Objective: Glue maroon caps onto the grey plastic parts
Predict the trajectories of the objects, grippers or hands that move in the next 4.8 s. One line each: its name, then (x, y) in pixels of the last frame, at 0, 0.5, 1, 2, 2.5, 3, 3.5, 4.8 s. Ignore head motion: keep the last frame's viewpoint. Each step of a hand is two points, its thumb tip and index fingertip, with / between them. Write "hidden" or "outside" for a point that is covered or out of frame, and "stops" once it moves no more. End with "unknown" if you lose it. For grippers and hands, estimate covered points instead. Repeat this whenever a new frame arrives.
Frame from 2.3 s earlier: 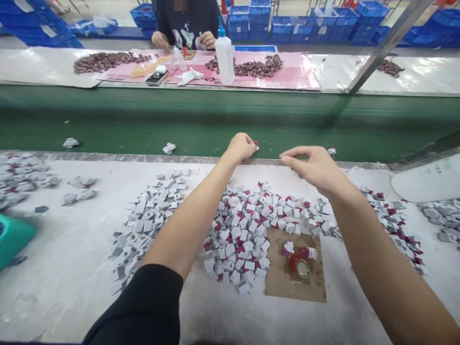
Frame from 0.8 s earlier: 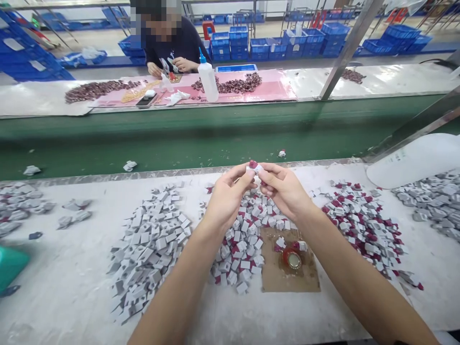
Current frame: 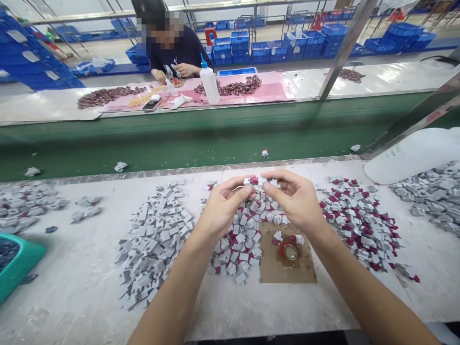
grey part with maroon cap: (257, 181) (260, 183) (256, 192) (210, 153) (194, 162) (161, 180) stops
grey part with maroon cap: (265, 152) (265, 152) (265, 152) (228, 155) (279, 178) (300, 237) (301, 286) (304, 262)
left hand: (261, 187)/(257, 180) (263, 189)/(259, 181) (267, 198)/(261, 189) (214, 148)/(211, 149) (227, 153)/(227, 146) (292, 240)/(294, 239) (298, 287)/(300, 284) (206, 271)/(202, 266)
right hand: (259, 184)/(258, 178) (261, 184)/(260, 180) (258, 195)/(258, 189) (216, 150)/(221, 147) (273, 172)/(284, 177) (297, 237)/(298, 236) (302, 286)/(296, 278) (310, 269)/(304, 260)

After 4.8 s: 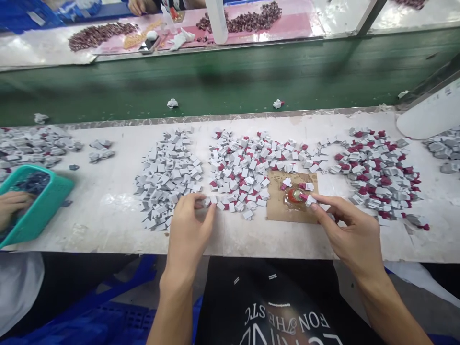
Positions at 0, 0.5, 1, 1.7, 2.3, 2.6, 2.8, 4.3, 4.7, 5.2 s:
grey part with maroon cap: (309, 199) (312, 195) (310, 185) (322, 165) (327, 166) (320, 174) (304, 159) hidden hidden (249, 94)
small grey plastic block: hidden hidden (200, 161) (274, 172) (302, 174) (303, 179) (289, 166) hidden hidden hidden
left hand: (212, 204)/(208, 200) (218, 166)/(213, 165) (202, 168)/(209, 160) (283, 177)/(278, 171) (314, 179)/(305, 175) (321, 192)/(307, 182) (300, 172)/(294, 165) (221, 99)/(214, 95) (257, 124)/(252, 129) (253, 137)/(245, 140)
right hand: (314, 204)/(308, 198) (318, 203)/(313, 198) (318, 198)/(314, 192) (317, 178)/(313, 174) (316, 177)/(315, 172) (312, 181)/(308, 176) (297, 168)/(288, 161) (342, 135)/(346, 126) (280, 147)/(271, 146) (249, 98)/(248, 97)

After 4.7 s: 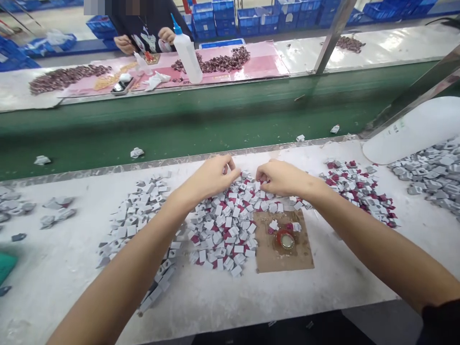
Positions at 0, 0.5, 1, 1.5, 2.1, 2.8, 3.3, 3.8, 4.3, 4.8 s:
grey part with maroon cap: hidden (229, 137) (121, 194) stops
grey part with maroon cap: (300, 138) (300, 138) (282, 139) hidden hidden hidden hidden hidden hidden hidden
grey part with maroon cap: (335, 128) (335, 128) (335, 128) (306, 130) hidden hidden hidden hidden hidden hidden
grey part with maroon cap: hidden hidden hidden hidden hidden (239, 244) (261, 295) outside (304, 341) (320, 275)
left hand: (239, 171)/(234, 176) (237, 183)/(229, 184) (233, 182)/(229, 184) (231, 182)/(229, 183) (230, 199)/(227, 198) (243, 249)/(239, 228) (273, 302)/(264, 285) outside/(303, 341) outside/(305, 328) (172, 298)/(165, 287)
right hand: (265, 187)/(256, 185) (229, 138)/(228, 136) (273, 138)/(278, 130) (295, 133)/(300, 127) (328, 184)/(320, 167) (314, 215)/(310, 202) (335, 255)/(325, 240) outside/(294, 339) outside/(303, 327) (322, 279)/(323, 264)

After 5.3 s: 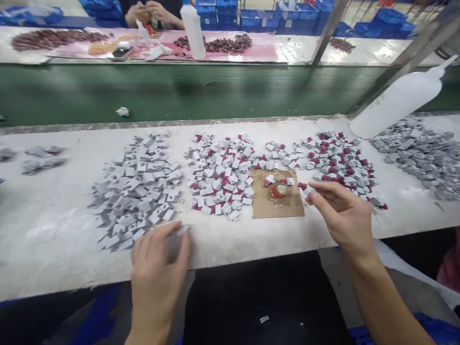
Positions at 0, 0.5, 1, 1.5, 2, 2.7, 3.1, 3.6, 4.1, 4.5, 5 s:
grey part with maroon cap: (306, 191) (290, 187) (289, 189) (290, 191) (286, 195) (288, 160) (266, 40) (214, 72) (183, 84) stops
grey part with maroon cap: hidden hidden hidden hidden hidden hidden hidden (305, 146) (292, 174) (291, 187) (291, 189)
small grey plastic block: (183, 230) (221, 230) (245, 225) (269, 190) (277, 191) (282, 156) hidden hidden hidden hidden hidden
left hand: (186, 232)/(183, 226) (225, 234)/(226, 221) (248, 227)/(246, 224) (277, 192)/(278, 186) (286, 194)/(289, 189) (290, 161)/(297, 155) (241, 112)/(239, 106) (207, 112)/(205, 106) (204, 104)/(197, 100) (199, 153)/(200, 151) (177, 180)/(173, 170)
right hand: (309, 192)/(308, 186) (297, 192)/(289, 187) (296, 192)/(290, 187) (293, 188)/(290, 184) (287, 193)/(285, 188) (292, 157)/(285, 157) (303, 139)/(305, 139) (302, 147)/(310, 155) (298, 176)/(292, 174) (298, 191)/(290, 187) (298, 194)/(293, 192)

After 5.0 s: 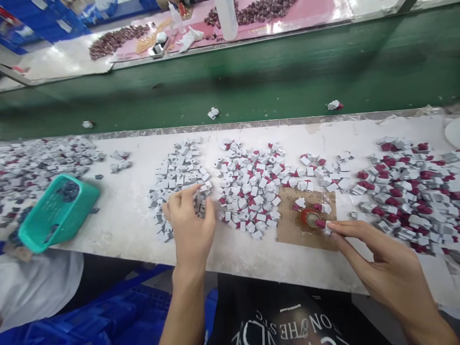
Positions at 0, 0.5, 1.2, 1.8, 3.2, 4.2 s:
grey part with maroon cap: (325, 226) (334, 221) (368, 178) (358, 181) (258, 104) (224, 103)
grey part with maroon cap: (335, 105) (335, 105) (335, 105) (335, 105) (311, 159) (290, 202)
small grey plastic block: hidden (208, 186) (282, 167) (318, 184) hidden hidden
left hand: (207, 197)/(204, 186) (205, 189)/(206, 189) (289, 174)/(289, 168) (324, 189)/(324, 184) (265, 98)/(258, 97) (289, 204)/(295, 201)
right hand: (334, 234)/(327, 232) (338, 225)/(334, 221) (351, 188)/(341, 180) (345, 191)/(333, 187) (314, 162)/(311, 163) (305, 210)/(300, 203)

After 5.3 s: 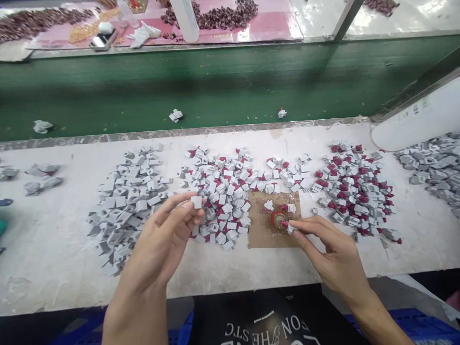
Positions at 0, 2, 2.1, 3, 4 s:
grey part with maroon cap: (287, 226) (245, 113) (246, 112) (202, 114) (202, 114)
grey part with maroon cap: (282, 113) (257, 111) (261, 113) (290, 229) (293, 225)
left hand: (200, 199)/(195, 196) (248, 104)/(242, 105) (249, 104)/(243, 104) (163, 194)/(159, 193) unknown
right hand: (295, 230)/(286, 228) (256, 107)/(257, 110) (260, 111)/(261, 113) (293, 234)/(289, 229) (298, 226)/(291, 223)

